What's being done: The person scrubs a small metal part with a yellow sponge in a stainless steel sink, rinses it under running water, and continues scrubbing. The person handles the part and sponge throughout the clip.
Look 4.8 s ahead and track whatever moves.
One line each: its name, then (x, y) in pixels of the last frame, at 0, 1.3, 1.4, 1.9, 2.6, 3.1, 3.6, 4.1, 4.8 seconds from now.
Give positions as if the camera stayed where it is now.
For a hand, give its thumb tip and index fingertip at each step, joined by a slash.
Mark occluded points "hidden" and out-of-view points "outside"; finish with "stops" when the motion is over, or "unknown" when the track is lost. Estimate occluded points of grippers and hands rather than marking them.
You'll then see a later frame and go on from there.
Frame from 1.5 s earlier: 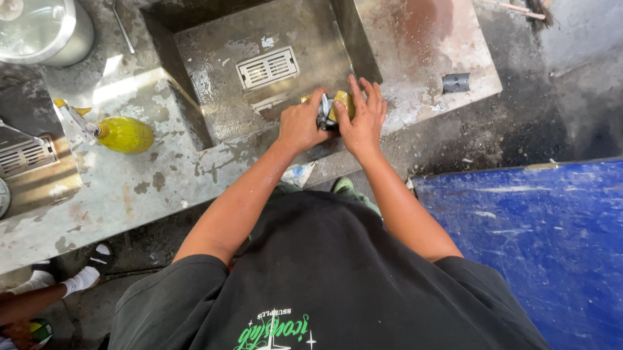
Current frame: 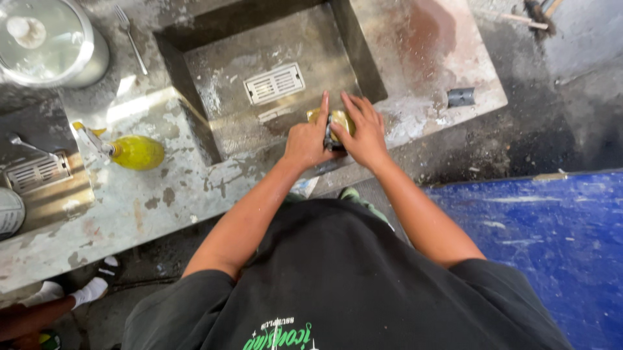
small metal part: (330, 134) (333, 148) (331, 144) (332, 144) (330, 141) (335, 140) (333, 138) stops
yellow sponge: (340, 123) (339, 127) (349, 135) (339, 124) (341, 126) (342, 123) (344, 127) (343, 123) (340, 122)
left hand: (344, 152)/(321, 88) (338, 167)/(325, 136) (339, 167)/(325, 133) (339, 163)/(318, 139) (343, 160)/(326, 133) (344, 157)/(321, 136) (344, 158)/(323, 132) stops
right hand: (334, 128)/(345, 96) (329, 137)/(344, 100) (331, 138)/(349, 100) (331, 133)/(350, 94) (330, 129)/(347, 93) (331, 129)/(348, 95) (333, 132)/(349, 97) (332, 129)/(345, 96) (331, 126)/(337, 110)

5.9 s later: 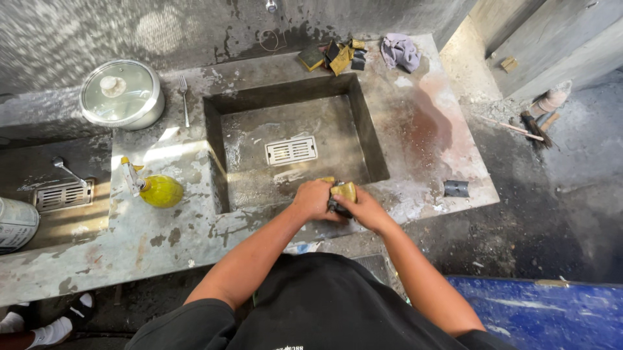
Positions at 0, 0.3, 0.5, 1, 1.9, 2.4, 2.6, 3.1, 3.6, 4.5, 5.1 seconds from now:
yellow sponge: (344, 192) (340, 186) (344, 183) (341, 187) (341, 180) (344, 180) (356, 192) (354, 188) (348, 185) (350, 183) (347, 172)
left hand: (345, 224)/(333, 193) (345, 222)/(327, 198) (346, 222)/(330, 197) (345, 224)/(333, 199) (346, 223)/(330, 198) (344, 221)/(331, 197) (340, 225)/(332, 195) (343, 220)/(333, 195) (340, 218)/(332, 192) (336, 214)/(330, 190) (340, 211)/(329, 193)
right hand: (335, 196)/(336, 189) (332, 191)/(339, 189) (337, 184)/(345, 193) (333, 194)/(345, 187) (336, 188)/(352, 183) (340, 186)/(351, 182) (340, 194)/(343, 186) (338, 190)/(345, 181) (337, 190)/(342, 181) (339, 187)/(342, 183) (340, 181)/(356, 169)

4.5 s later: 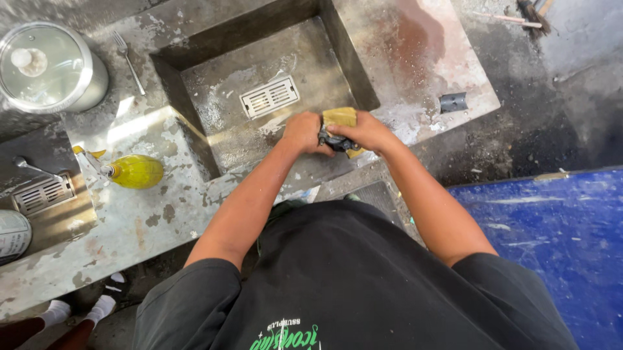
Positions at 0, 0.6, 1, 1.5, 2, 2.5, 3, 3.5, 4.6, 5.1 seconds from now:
small metal part: (334, 140) (332, 132) (334, 135) (333, 132) (330, 131) (333, 127) (336, 132) (334, 133) (334, 138) (330, 136)
yellow sponge: (339, 119) (333, 108) (335, 111) (336, 107) (334, 110) (339, 105) (346, 112) (354, 122) (340, 112) (335, 111)
right hand: (328, 126)/(330, 120) (328, 118)/(343, 102) (330, 121)/(345, 97) (331, 116)/(348, 94) (329, 119)/(353, 85) (329, 114)/(349, 83) (328, 123)/(337, 96) (345, 126)/(340, 126) (335, 123)/(343, 131) (332, 122)/(341, 135)

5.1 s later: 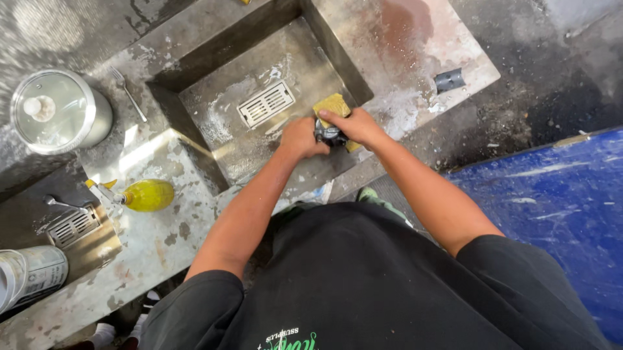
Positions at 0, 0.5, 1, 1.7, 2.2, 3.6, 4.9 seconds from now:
small metal part: (330, 133) (328, 141) (327, 147) (324, 131) (327, 134) (330, 131) (334, 132)
yellow sponge: (331, 108) (332, 121) (327, 126) (343, 128) (346, 121) (341, 107) (355, 126)
right hand: (329, 119)/(341, 131) (332, 123)/(322, 128) (326, 133)/(323, 131) (328, 135)/(335, 107) (332, 125)/(336, 108) (331, 116)/(336, 117) (353, 122)/(344, 110)

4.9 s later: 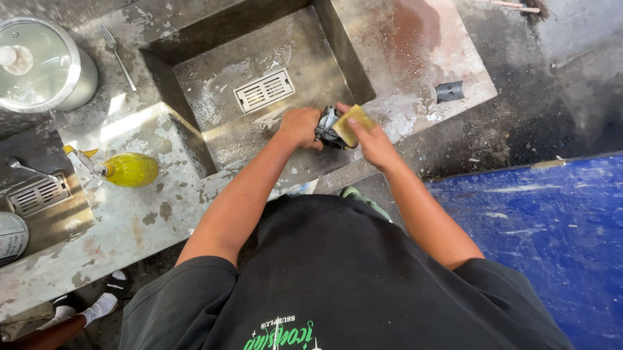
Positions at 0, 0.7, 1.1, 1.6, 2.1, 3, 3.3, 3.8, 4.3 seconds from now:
yellow sponge: (353, 124) (347, 108) (339, 108) (338, 112) (344, 126) (343, 125) (341, 126) (348, 119) (336, 104)
right hand: (352, 119)/(344, 107) (343, 115)/(344, 101) (336, 119)/(339, 107) (335, 124)/(340, 102) (333, 126)/(334, 104) (333, 127)/(334, 107) (332, 129)/(339, 105) (336, 121)/(341, 99) (334, 120)/(340, 95)

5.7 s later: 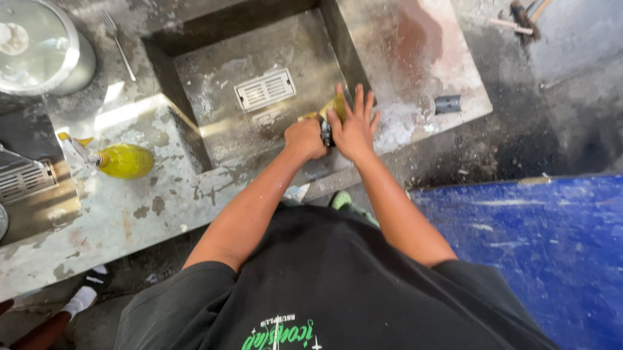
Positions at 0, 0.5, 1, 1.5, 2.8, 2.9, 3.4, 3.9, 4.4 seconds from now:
small metal part: (326, 133) (337, 130) (331, 125) (330, 127) (325, 130) (327, 133) (326, 129) (326, 131) (322, 146)
yellow sponge: (337, 107) (373, 98) (345, 130) (340, 116) (337, 133) (331, 122) (339, 134) (338, 136) (337, 154)
left hand: (324, 149)/(317, 127) (328, 151)/(319, 129) (328, 149)/(320, 128) (326, 147)/(318, 128) (325, 151)/(316, 129) (325, 151)/(317, 127) (324, 152)/(316, 129) (326, 154)/(318, 123) (319, 169)/(309, 134)
right hand: (334, 124)/(343, 97) (369, 95)/(367, 87) (348, 118)/(351, 113) (338, 118)/(348, 98) (337, 124)/(339, 103) (337, 123)/(338, 104) (336, 124)/(335, 106) (337, 127)/(336, 108) (333, 146)/(329, 127)

